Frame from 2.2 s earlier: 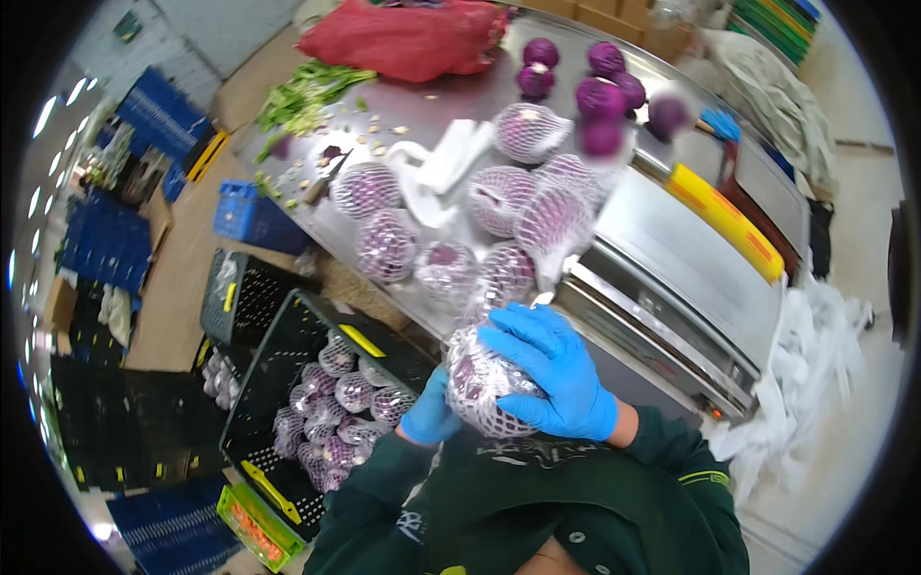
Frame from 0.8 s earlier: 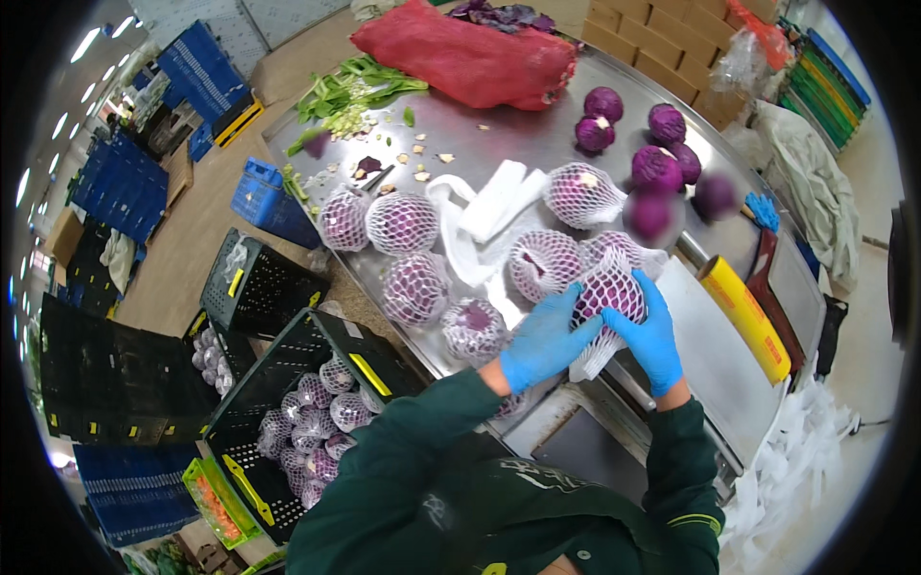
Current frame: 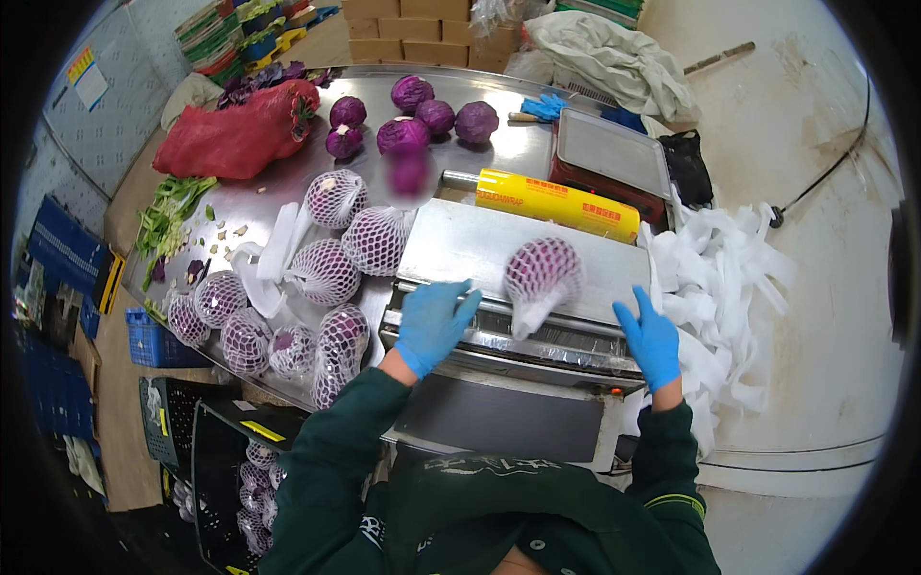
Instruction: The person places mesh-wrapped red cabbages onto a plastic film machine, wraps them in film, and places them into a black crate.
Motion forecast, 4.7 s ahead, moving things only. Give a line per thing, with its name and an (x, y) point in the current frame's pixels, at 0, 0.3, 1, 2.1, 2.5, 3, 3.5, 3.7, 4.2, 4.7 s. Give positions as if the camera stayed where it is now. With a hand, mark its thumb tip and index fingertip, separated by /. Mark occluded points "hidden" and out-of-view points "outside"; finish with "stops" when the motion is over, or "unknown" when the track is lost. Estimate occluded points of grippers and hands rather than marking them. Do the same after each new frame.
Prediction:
red cabbage in white foam net: (544, 276) (544, 276) (544, 276) (503, 437) (484, 474) (483, 468) (474, 478) (431, 515) (441, 512) (420, 469)
left hand: (486, 302)/(477, 274) (491, 315)/(488, 314) (475, 245)/(505, 210) (471, 410)/(501, 438) (411, 456)/(439, 479) (409, 445)/(417, 468) (459, 435)/(492, 434) (419, 459)/(459, 475) (440, 448)/(460, 434) (387, 488)/(372, 418)
right hand: (614, 314)/(638, 288) (588, 348)/(586, 322) (586, 247)/(572, 211) (529, 423)/(517, 428) (576, 443)/(545, 465) (563, 443)/(560, 464) (517, 453)/(518, 455) (501, 489)/(528, 478) (399, 478)/(413, 458) (403, 418)/(385, 414)

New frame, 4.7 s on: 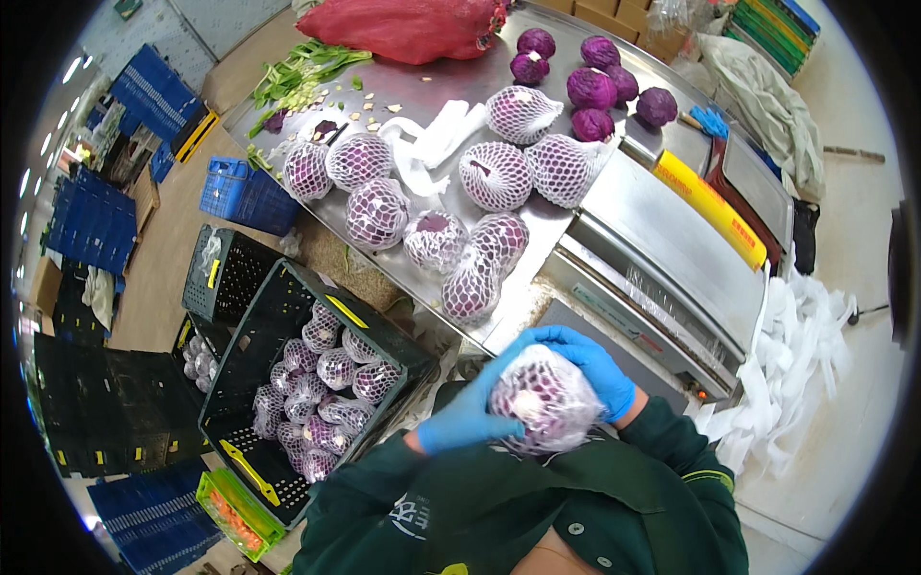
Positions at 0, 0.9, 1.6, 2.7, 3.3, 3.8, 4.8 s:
red cabbage in white foam net: (544, 401) (427, 157) stops
red cabbage in white foam net: (520, 114) (520, 114) (635, 135) (709, 253) (679, 262) (651, 343) (574, 428)
left hand: (517, 412)/(513, 334) (457, 122)/(444, 113) (624, 144)/(607, 115) (601, 329)/(585, 335) (652, 247)/(682, 224) (636, 369)/(655, 293) (517, 374)/(537, 417)
right hand: (552, 342)/(528, 334) (562, 109)/(568, 105) (669, 138)/(668, 126) (704, 409)/(699, 386) (705, 282)/(717, 246) (676, 386)/(688, 336) (697, 431)/(655, 438)

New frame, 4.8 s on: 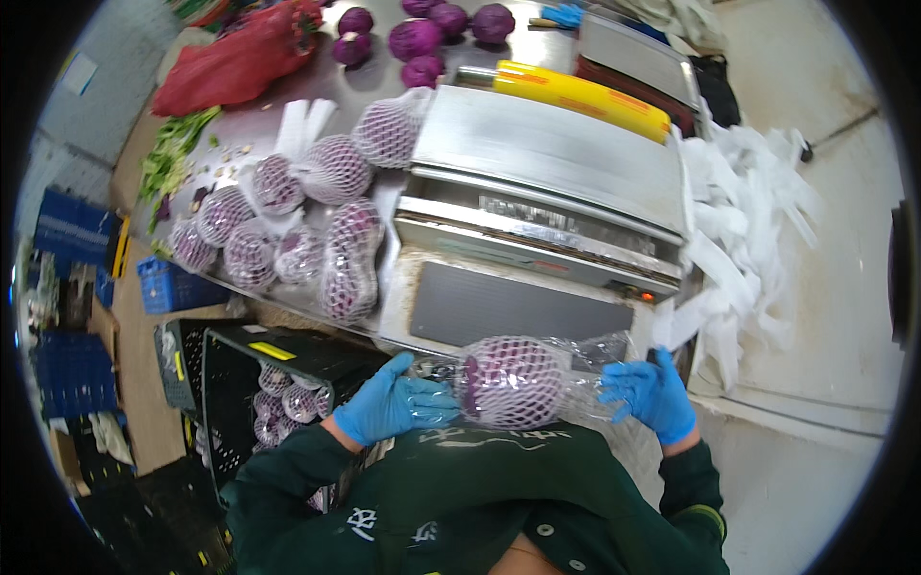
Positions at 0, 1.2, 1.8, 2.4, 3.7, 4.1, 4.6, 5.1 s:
red cabbage in white foam net: (512, 382) (432, 440) (431, 424) (300, 336) (220, 281) (221, 279) (204, 264) (204, 264)
red cabbage in white foam net: (335, 168) (335, 168) (335, 168) (335, 168) (351, 172) (350, 173) (354, 166) (350, 132)
left hand: (413, 351)/(455, 386) (443, 363)/(469, 381) (379, 342)/(400, 322) (232, 335)/(262, 298) (186, 272)/(192, 269) (185, 275)/(197, 263) (307, 186)/(327, 185) (358, 175)/(363, 151)
right hand: (653, 348)/(606, 369) (582, 326)/(603, 318) (312, 399)/(307, 378) (304, 260)/(293, 268) (319, 156)/(341, 140) (317, 169)/(337, 153) (319, 158)/(336, 161) (333, 136)/(340, 94)

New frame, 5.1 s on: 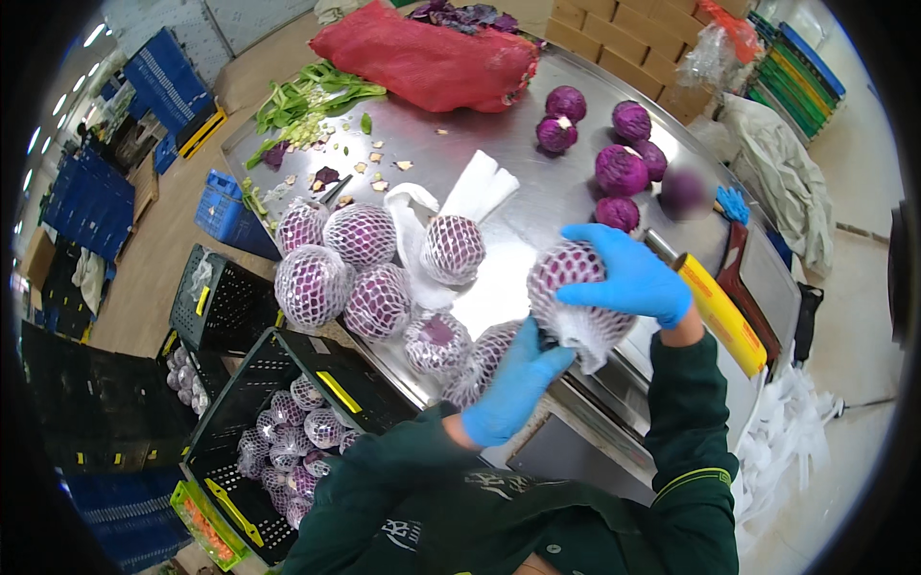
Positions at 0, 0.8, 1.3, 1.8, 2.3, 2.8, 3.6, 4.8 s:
red cabbage in white foam net: (578, 295) (713, 369) (713, 369) (713, 369) (687, 423) (619, 476) (560, 523) (529, 567)
left hand: (572, 351)/(573, 312) (634, 393)/(618, 380) (622, 429)/(617, 425) (683, 304)/(721, 299) (669, 456)/(688, 404) (613, 509)/(618, 469) (525, 487)/(511, 501) (591, 548)/(594, 558)
right hand: (571, 299)/(578, 236) (729, 419)/(745, 404) (685, 479)/(688, 464) (759, 387)/(772, 357) (683, 459)/(699, 426) (623, 516)/(645, 469) (641, 537)/(623, 552) (647, 570)/(673, 550)

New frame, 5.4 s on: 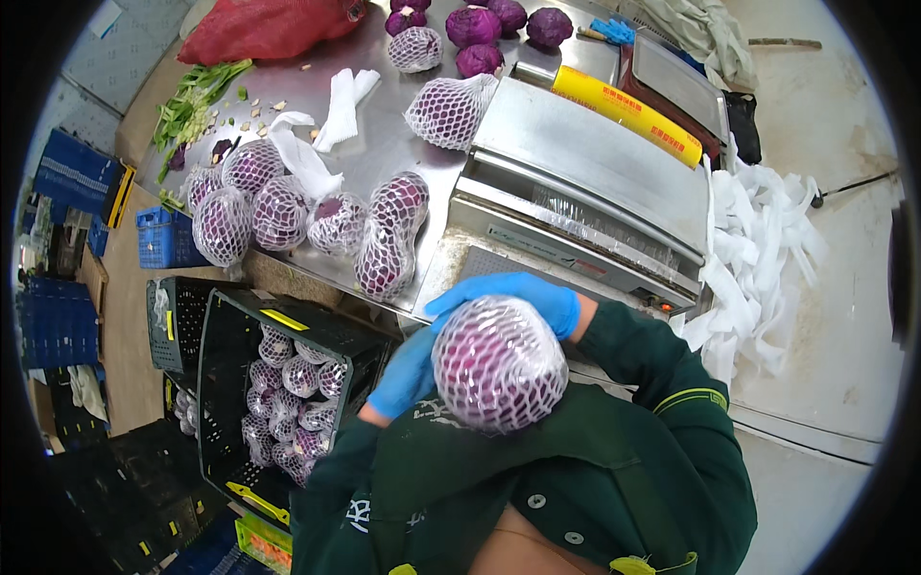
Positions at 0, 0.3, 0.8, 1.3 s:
red cabbage in white foam net: (498, 364) (464, 307) (378, 151) (364, 165)
left hand: (441, 327)/(463, 316) (409, 297)/(437, 281) (330, 157)/(351, 149) (338, 172)/(327, 158)
right hand: (473, 305)/(439, 310) (487, 225)/(454, 229) (377, 107)/(375, 92) (340, 137)/(348, 127)

